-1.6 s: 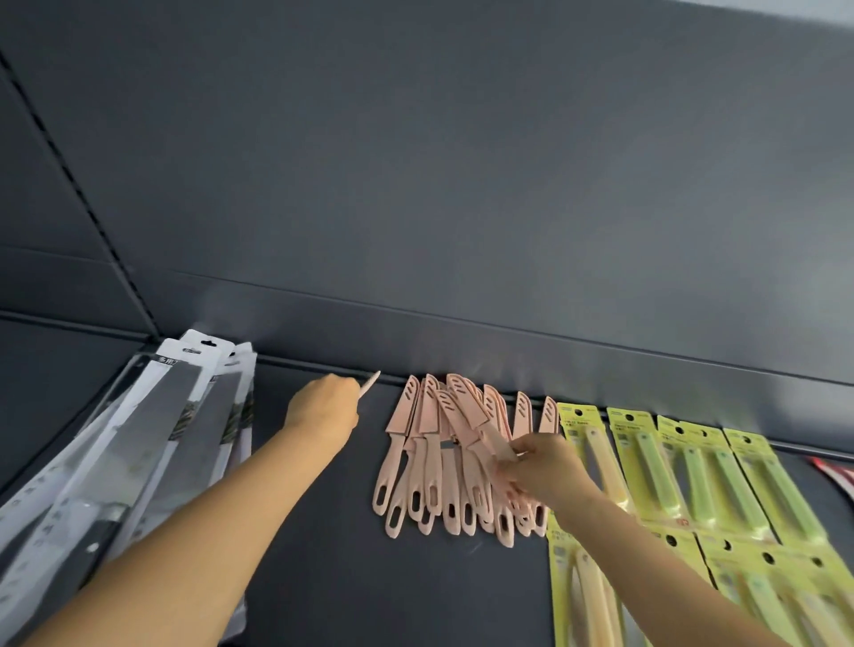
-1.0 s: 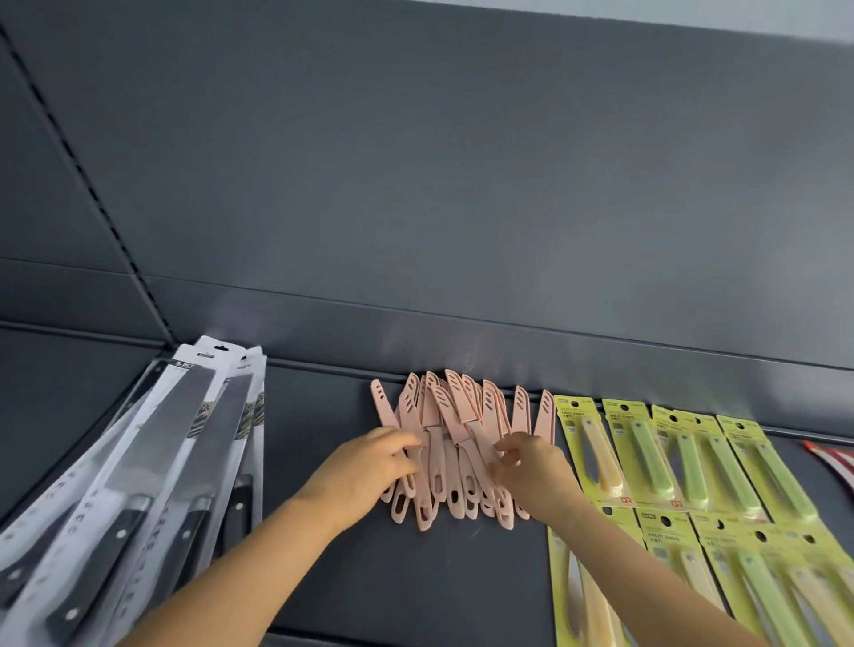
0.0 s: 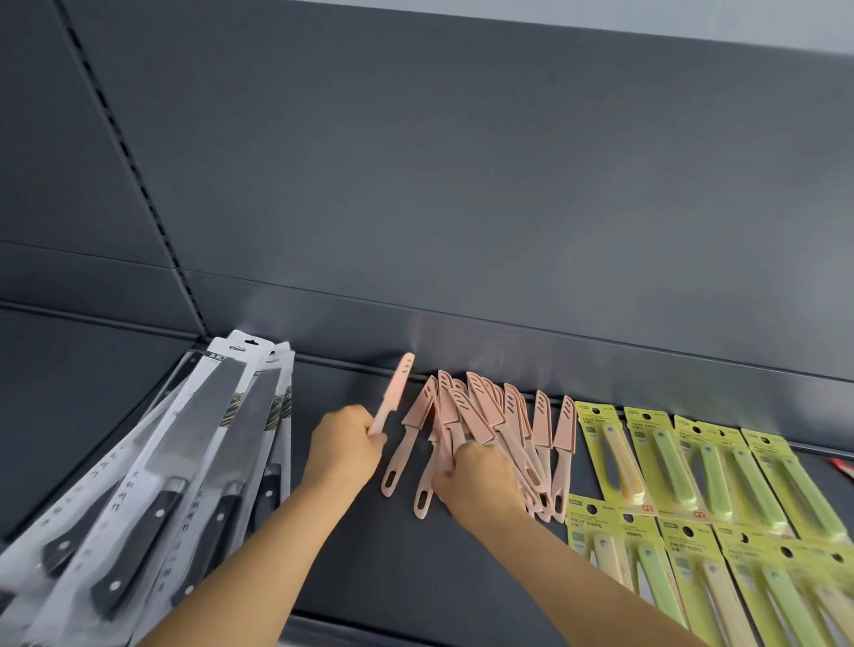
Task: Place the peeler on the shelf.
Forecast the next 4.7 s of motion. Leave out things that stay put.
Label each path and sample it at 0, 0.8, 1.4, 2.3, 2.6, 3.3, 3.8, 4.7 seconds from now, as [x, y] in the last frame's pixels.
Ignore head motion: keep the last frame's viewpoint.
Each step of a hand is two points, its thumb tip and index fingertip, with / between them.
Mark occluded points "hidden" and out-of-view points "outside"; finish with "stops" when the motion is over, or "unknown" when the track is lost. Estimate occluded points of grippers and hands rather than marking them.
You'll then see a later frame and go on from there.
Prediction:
single pink sheathed paring knife: [383, 411] [390, 427] [400, 431] [381, 436] [381, 436] [372, 432] stops
bunch of pink paring knives: [487, 440] [477, 444] [480, 444] [463, 452] [460, 443] stops
left hand: [379, 429]/[373, 437] [443, 483]/[424, 417] [456, 487]/[437, 421] [468, 556]/[474, 469] [448, 524]/[456, 442] [436, 487]/[457, 444] [489, 518]/[499, 459] [441, 533]/[468, 443]
right hand: [452, 469]/[458, 480] [495, 450]/[498, 431] [487, 468]/[499, 441] [456, 515]/[473, 449] [468, 512]/[472, 440] [464, 495]/[457, 442] [499, 531]/[524, 431] [492, 528]/[486, 449]

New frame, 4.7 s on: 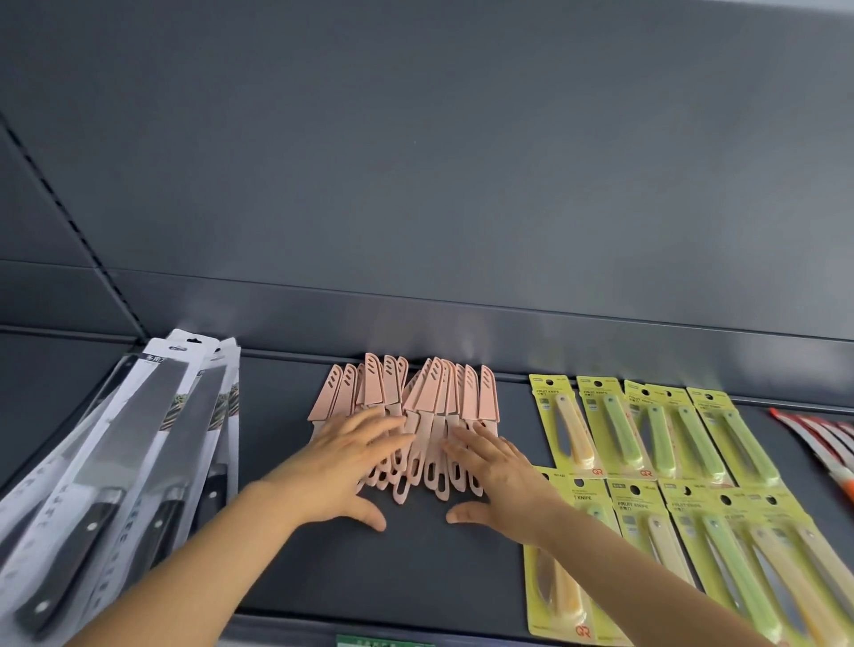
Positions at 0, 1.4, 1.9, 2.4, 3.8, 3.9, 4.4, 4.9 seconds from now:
left hand: [392, 516]/[418, 425] [363, 483]/[381, 418] [379, 490]/[373, 429] [369, 480]/[371, 446] [352, 429]/[332, 391] [342, 444]/[326, 404] [353, 482]/[370, 425] [320, 486]/[343, 410]
right hand: [444, 506]/[438, 429] [365, 500]/[371, 422] [368, 485]/[382, 420] [368, 472]/[374, 428] [427, 452]/[441, 386] [418, 496]/[417, 410] [407, 497]/[390, 430] [359, 478]/[341, 428]

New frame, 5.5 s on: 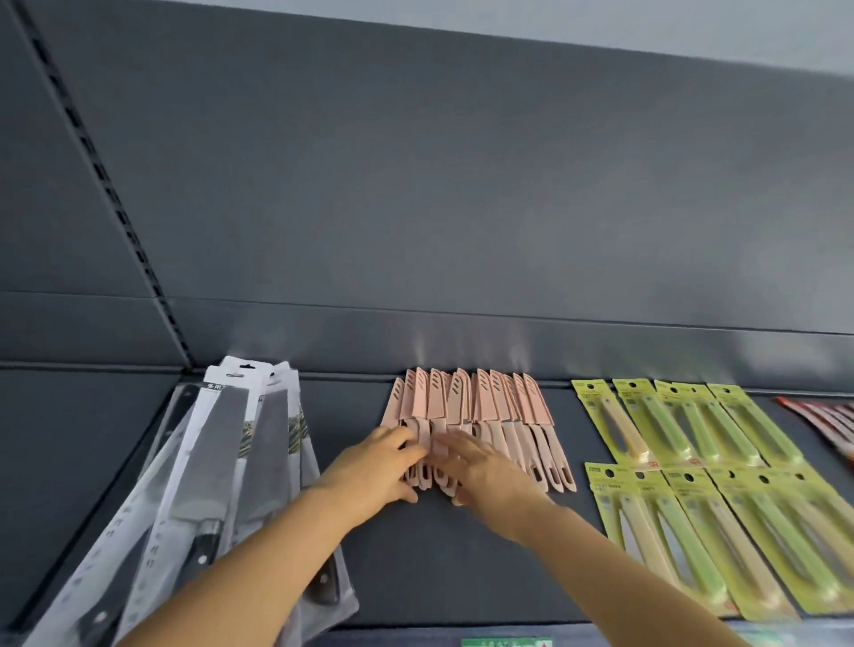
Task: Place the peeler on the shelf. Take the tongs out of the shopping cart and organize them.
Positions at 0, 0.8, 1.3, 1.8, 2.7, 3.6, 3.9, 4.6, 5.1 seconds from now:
packaged slim black-handled knife: [307, 474] [307, 474] [307, 474] [307, 474] [318, 478] [200, 455] [208, 439] [233, 432] [261, 412]
packaged black-handled chef's knife: [264, 487] [264, 487] [264, 487] [264, 487] [268, 515] [164, 507] [178, 481] [200, 465] [223, 452]
packaged black-handled cleaver: [207, 487] [207, 487] [207, 487] [207, 487] [202, 517] [74, 520] [78, 500] [83, 479] [83, 479]
packaged black-handled cleaver: [140, 520] [140, 520] [140, 520] [140, 520] [131, 530] outside outside [3, 518] [3, 518]
packaged wide black-handled cleaver: [171, 420] [171, 420] [171, 420] [171, 420] [146, 504] outside outside outside outside
left hand: [421, 486]/[431, 437] [486, 494]/[488, 436] [495, 487]/[494, 441] [260, 498]/[250, 463] [171, 541]/[130, 510] [46, 551]/outside [58, 522]/outside [207, 501]/[225, 426] [250, 454]/[269, 423]
right hand: [458, 485]/[420, 440] [504, 496]/[503, 438] [539, 490]/[527, 446] [368, 514]/[367, 478] [232, 575]/[315, 527] [154, 555]/[209, 458] [183, 512]/[214, 438] [264, 457]/[244, 434] [336, 417]/[319, 416]

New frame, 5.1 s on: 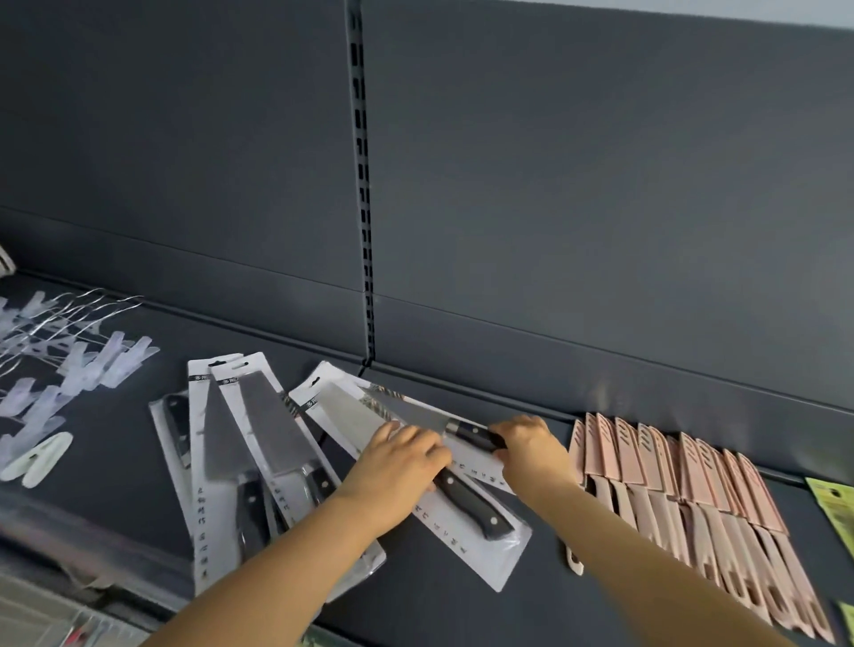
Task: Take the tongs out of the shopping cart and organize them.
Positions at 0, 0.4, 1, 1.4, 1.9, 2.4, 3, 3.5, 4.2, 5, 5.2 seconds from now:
packaged slim black-handled knife: [430, 420] [441, 404] [450, 402] [451, 399] [457, 404] stops
packaged black-handled chef's knife: [407, 460] [424, 440] [438, 445] stops
packaged black-handled cleaver: [296, 460] [296, 460] [296, 460] [296, 460] [296, 460] [298, 469] [340, 466] [424, 486] [412, 488] [418, 483] [418, 483]
packaged black-handled cleaver: [229, 474] [229, 474] [229, 474] [229, 474] [235, 470] [235, 483] [219, 486] [231, 483] [231, 483] [249, 487] [293, 481]
packaged wide black-handled cleaver: [187, 474] [187, 474] [187, 474] [187, 474] [187, 474] [187, 474] [187, 474] [187, 474] [187, 474] [213, 515] [214, 507]
left hand: [433, 470]/[451, 442] [444, 453]/[452, 433] [471, 442]/[476, 415] [468, 440]/[476, 406] [293, 443]/[288, 406] [268, 494]/[261, 458] [273, 489]/[257, 451] [398, 530]/[402, 468] [328, 489]/[327, 453] [226, 546]/[222, 543] [264, 537]/[275, 502]
right hand: [516, 451]/[495, 443] [515, 434]/[509, 410] [550, 434]/[520, 405] [529, 426]/[517, 400] [342, 499]/[362, 456] [346, 530]/[358, 515] [433, 507]/[422, 492] [546, 518]/[497, 470] [417, 495]/[409, 459] [291, 543]/[310, 505] [366, 529]/[371, 471]

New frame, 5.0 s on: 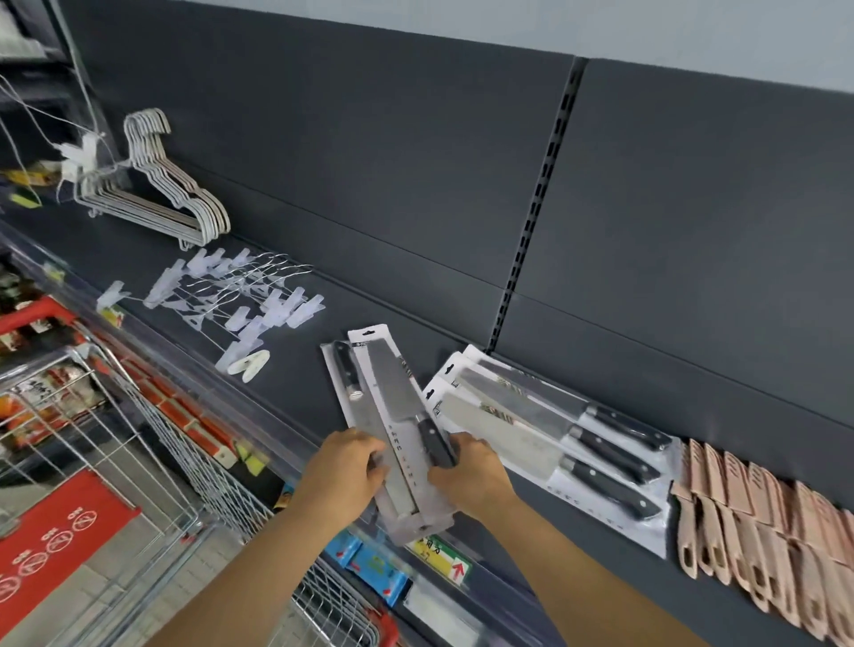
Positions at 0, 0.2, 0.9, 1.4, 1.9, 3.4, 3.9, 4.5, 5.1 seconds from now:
packaged black-handled cleaver: [407, 416] [439, 422] [532, 480] [529, 484] [533, 476] [533, 476] [533, 479] [525, 482] [524, 487]
packaged wide black-handled cleaver: [372, 434] [377, 426] [380, 429] [380, 429] [376, 435] [511, 500] [511, 522] [502, 527] [490, 513]
left hand: [387, 455]/[381, 454] [417, 455]/[423, 434] [526, 508]/[530, 463] [503, 489]/[507, 456] [379, 446]/[348, 428] [479, 458]/[502, 456] [517, 505]/[527, 454] [503, 521]/[519, 461] [530, 483]/[527, 429]
right hand: [432, 468]/[443, 447] [490, 476]/[495, 434] [639, 536]/[605, 479] [580, 494]/[553, 458] [415, 484]/[415, 472] [592, 536]/[579, 485] [574, 543]/[591, 490] [603, 518]/[594, 481] [612, 490]/[607, 454]

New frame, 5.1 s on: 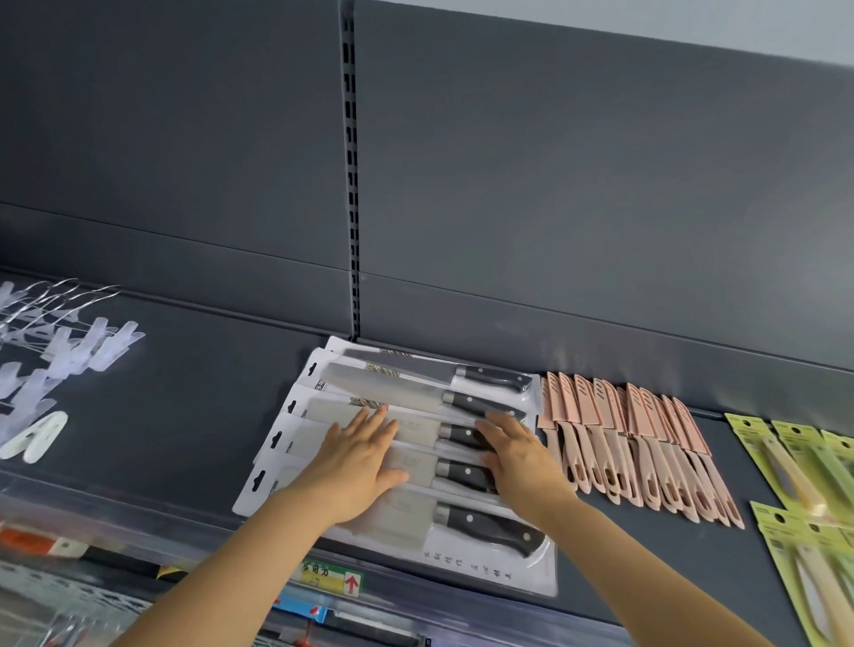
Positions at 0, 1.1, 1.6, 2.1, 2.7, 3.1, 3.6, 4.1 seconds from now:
packaged black-handled cleaver: [411, 467] [377, 446] [377, 446] [377, 446] [377, 446] hidden hidden hidden
left hand: [407, 466]/[398, 411] [448, 514]/[440, 440] [481, 530]/[470, 451] [724, 630]/[714, 562] outside outside outside outside
right hand: [485, 446]/[476, 412] [475, 522]/[472, 460] [545, 538]/[545, 493] outside/[825, 611] outside outside outside outside

